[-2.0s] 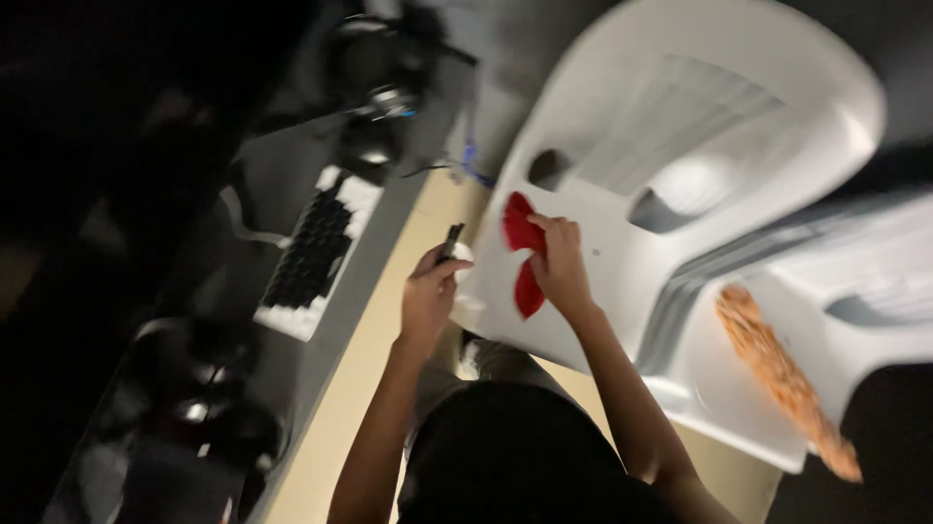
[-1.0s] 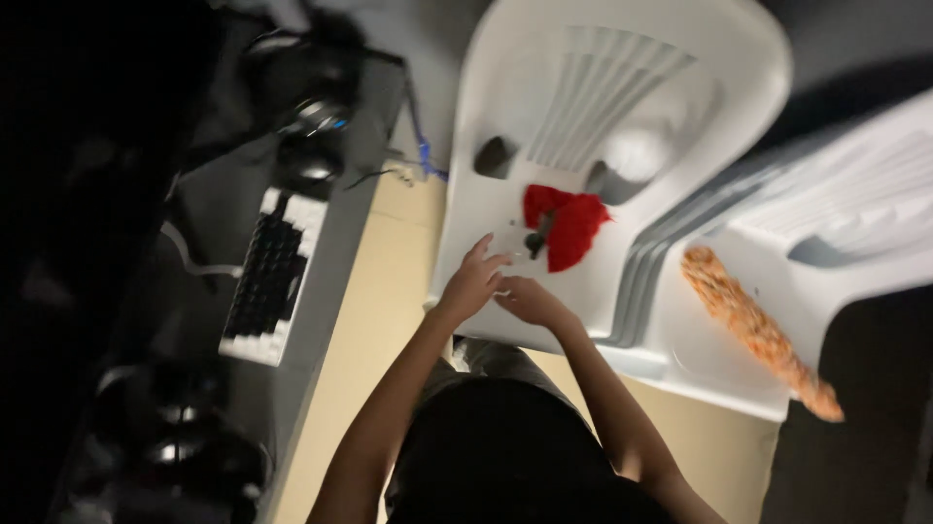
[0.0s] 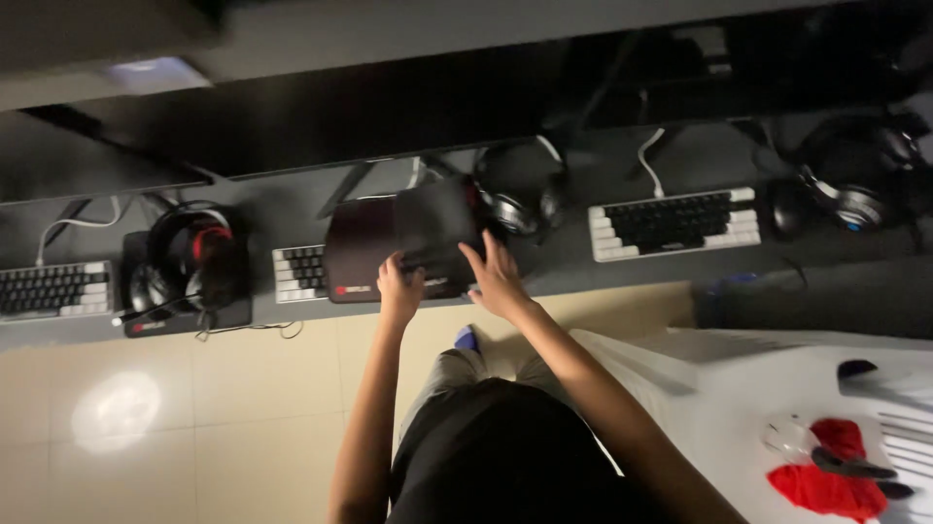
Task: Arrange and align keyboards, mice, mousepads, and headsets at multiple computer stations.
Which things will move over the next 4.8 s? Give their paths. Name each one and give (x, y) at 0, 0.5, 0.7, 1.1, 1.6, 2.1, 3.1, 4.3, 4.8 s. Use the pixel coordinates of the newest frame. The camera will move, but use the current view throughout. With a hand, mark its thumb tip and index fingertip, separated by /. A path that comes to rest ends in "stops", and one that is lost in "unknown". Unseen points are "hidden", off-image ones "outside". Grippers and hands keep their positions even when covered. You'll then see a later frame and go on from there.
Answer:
black mousepad with red logo: (440, 230) (410, 250) (420, 249) (528, 279) (776, 206) (835, 183) stops
dark maroon mousepad with red logo: (360, 250) (360, 250) (360, 250) (360, 250) (360, 250) (360, 250) (360, 250) (479, 241) (477, 239)
left hand: (419, 270)/(398, 251) (402, 256)/(398, 248) (394, 262)/(396, 249) (473, 277)/(477, 257) (665, 217)/(659, 200) (619, 242)/(622, 225) (404, 263)/(366, 254) (394, 273)/(374, 265) (395, 273)/(374, 265)
right hand: (468, 288)/(463, 242) (462, 281)/(436, 241) (475, 290)/(460, 254) (606, 274)/(614, 228) (822, 243)/(821, 198) (624, 260)/(624, 234) (520, 240)/(541, 215) (532, 243)/(546, 237) (531, 239)/(548, 228)

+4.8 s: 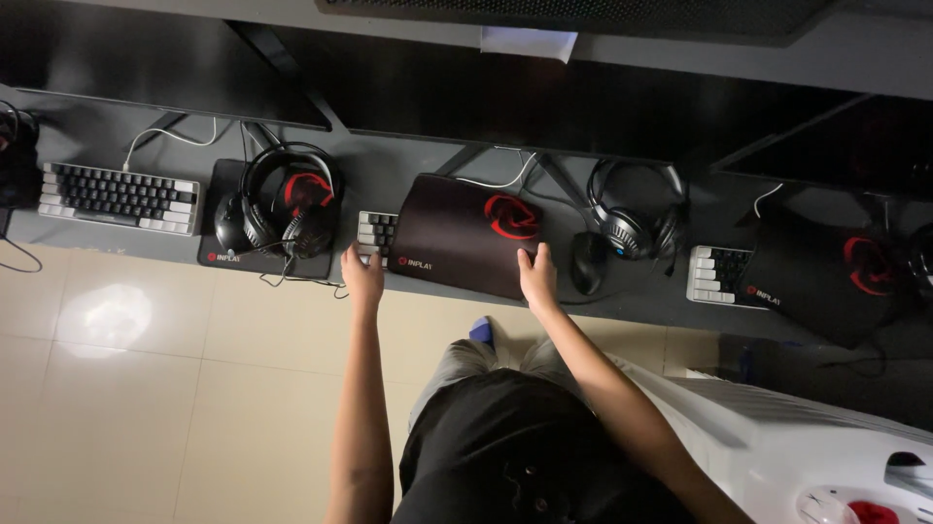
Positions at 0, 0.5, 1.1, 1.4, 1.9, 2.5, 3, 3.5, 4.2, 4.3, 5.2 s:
dark maroon mousepad with red logo: (466, 236) (467, 236) (490, 245) (500, 244) (611, 241) (721, 251) (647, 254) (601, 279) (544, 281) (543, 280) (516, 258)
black wired mouse: (586, 262) (586, 262) (586, 262) (586, 262) (586, 262) (556, 221) (549, 228) (538, 239) (535, 224) (530, 223) (516, 242)
left hand: (376, 252)/(356, 240) (378, 252)/(356, 239) (438, 261)/(430, 236) (457, 262)/(455, 238) (515, 282)/(515, 251) (542, 262)/(519, 214) (528, 265)/(521, 229) (523, 262)/(513, 222) (512, 241)/(507, 204) (512, 241)/(506, 202) (518, 274)/(502, 223)
right hand: (520, 247)/(540, 239) (521, 249)/(538, 244) (545, 247)/(559, 229) (556, 251)/(563, 225) (699, 256)/(703, 229) (806, 283)/(817, 260) (724, 266)/(725, 243) (663, 289)/(677, 270) (603, 296)/(601, 284) (602, 289)/(598, 279) (562, 234)/(562, 233)

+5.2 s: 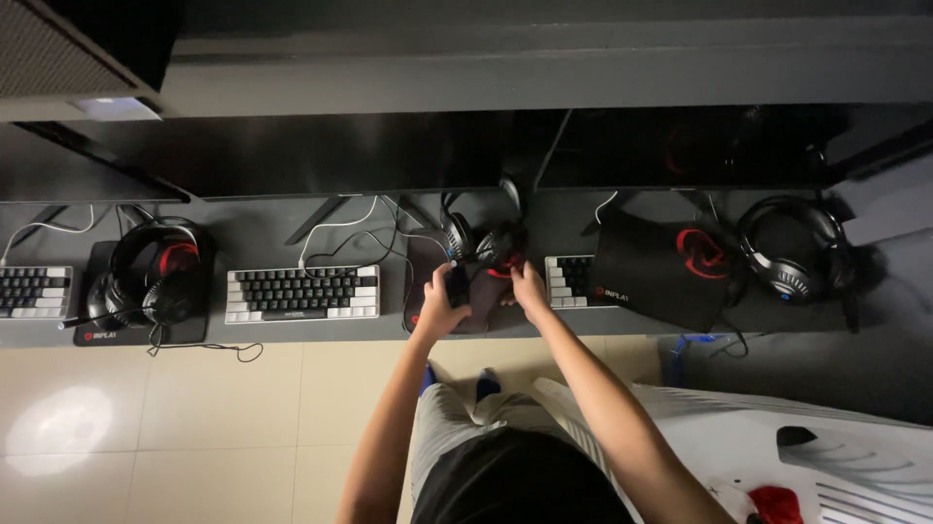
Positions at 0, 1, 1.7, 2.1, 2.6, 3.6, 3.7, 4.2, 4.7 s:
black wired mouse: (456, 284) (440, 315) (415, 319) stops
left hand: (469, 311)/(447, 263) (427, 308)/(407, 288) (421, 313)/(409, 304) (418, 320)/(408, 312) (406, 328)/(399, 325) (399, 322)/(398, 313) (406, 324)/(408, 318) (406, 329)/(394, 332) (401, 328)/(392, 335)
right hand: (510, 266)/(511, 265) (517, 315)/(536, 288) (518, 307)/(528, 281) (517, 298)/(519, 274) (512, 301)/(518, 275) (511, 295)/(519, 277) (511, 294)/(519, 276) (508, 295)/(514, 279) (501, 300)/(512, 283)

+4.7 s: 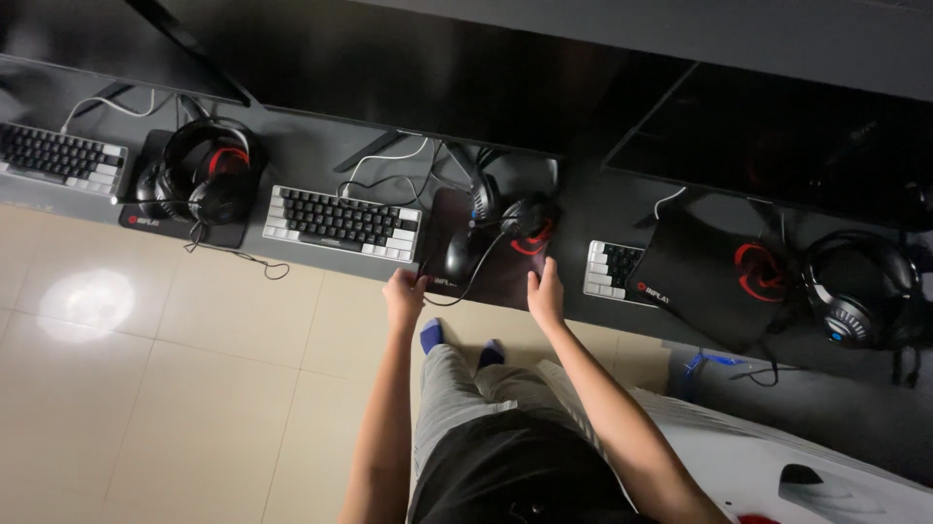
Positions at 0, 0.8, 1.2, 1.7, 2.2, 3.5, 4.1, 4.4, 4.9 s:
dark maroon mousepad with red logo: (488, 255) (474, 254) (480, 251) (478, 254) (489, 250) (508, 219) (518, 223) (537, 238) (608, 319)
right hand: (532, 270)/(547, 256) (527, 255)/(541, 241) (528, 249)/(544, 239) (521, 243)/(518, 231) (534, 252)/(548, 237) (505, 293)/(510, 292) (504, 294)/(508, 292) (494, 302)/(492, 294) (470, 291)/(470, 287)

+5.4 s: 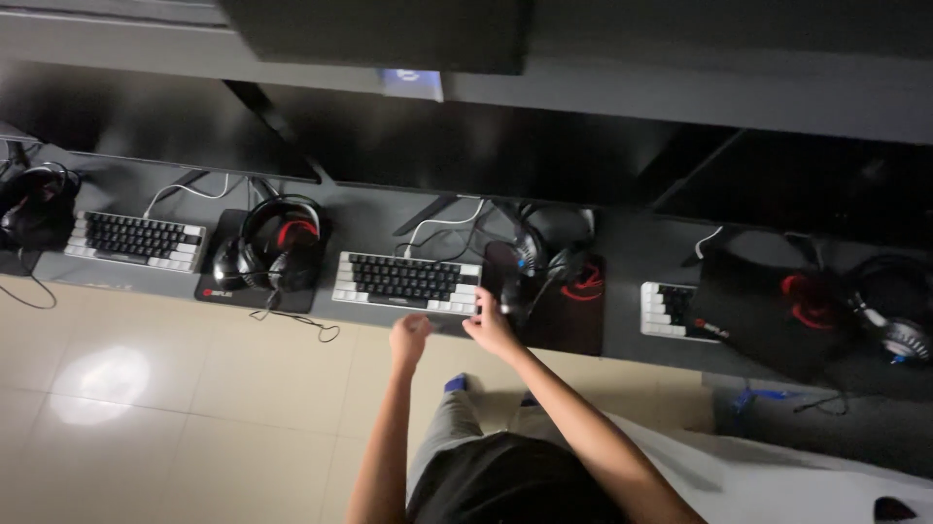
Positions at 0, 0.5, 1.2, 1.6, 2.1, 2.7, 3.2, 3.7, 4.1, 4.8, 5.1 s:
black wired mouse: (513, 298) (513, 298) (513, 298) (513, 298) (513, 298) (513, 298) (513, 298) (513, 298) (485, 288) (444, 273) (443, 276)
black headset with microphone: (553, 246) (553, 246) (553, 246) (553, 246) (553, 246) (553, 246) (553, 246) (553, 246) (558, 238) (509, 248) (499, 260)
black and white keyboard: (408, 284) (435, 284) (433, 287) (434, 286) (343, 255) stops
left hand: (427, 319)/(426, 319) (391, 305)/(355, 291) (380, 306)/(355, 294) (384, 309)/(356, 293) (449, 350)/(456, 345) (515, 341)/(521, 333) (518, 338)/(515, 338) (519, 322)/(517, 318) (517, 280)/(496, 233) (454, 303)/(442, 272) (449, 315)/(440, 273)
right hand: (462, 322)/(473, 289) (489, 320)/(503, 305) (496, 319)/(507, 307) (497, 312)/(507, 305) (493, 302)/(507, 310) (531, 316)/(548, 287) (600, 361)/(609, 349) (574, 346)/(581, 345) (542, 267)/(570, 252) (519, 291)/(550, 278) (510, 299)/(541, 284)

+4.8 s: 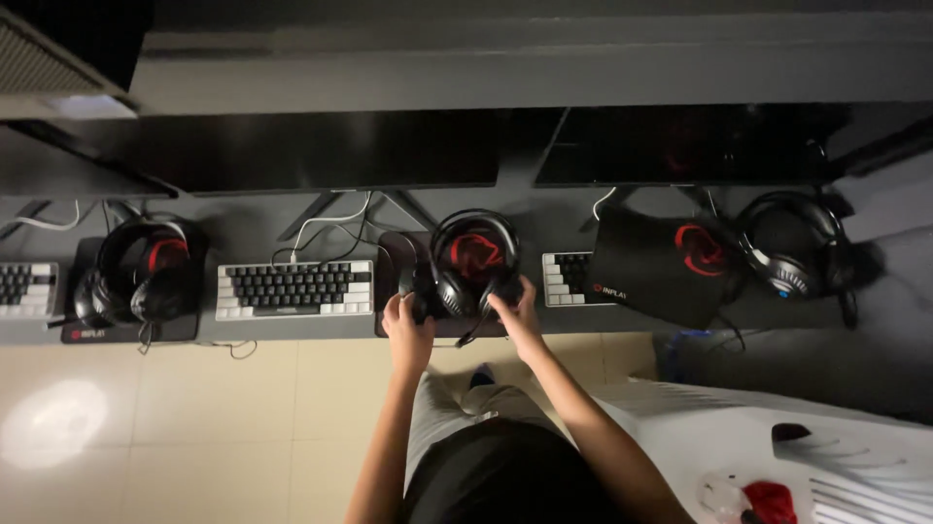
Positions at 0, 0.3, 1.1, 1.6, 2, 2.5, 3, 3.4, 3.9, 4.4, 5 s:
black mousepad with red logo: (665, 266) (665, 266) (665, 266) (674, 231) (661, 231) (658, 218) (722, 226) (787, 250) (802, 224) (744, 229) (745, 251)
black wired mouse: (414, 291) (414, 294) (468, 272) stops
black headset with microphone: (475, 265) (470, 275) (551, 236) stops
left hand: (430, 320)/(412, 291) (427, 332)/(410, 291) (618, 304)/(634, 294) (639, 279)/(636, 252) (616, 241)/(602, 225) (620, 248)/(614, 237) (691, 270)/(681, 274) (693, 266)/(710, 235) (679, 260)/(696, 208) (674, 263)/(692, 209) (711, 254)/(728, 208)
right hand: (494, 296)/(522, 276) (486, 305)/(514, 284) (597, 322)/(625, 306) (712, 293)/(724, 282) (730, 255)/(754, 248) (709, 245)/(737, 241) (844, 238)/(864, 217) (888, 267)/(904, 250) (906, 235)/(924, 216) (776, 265)/(789, 262) (818, 296)/(838, 270)

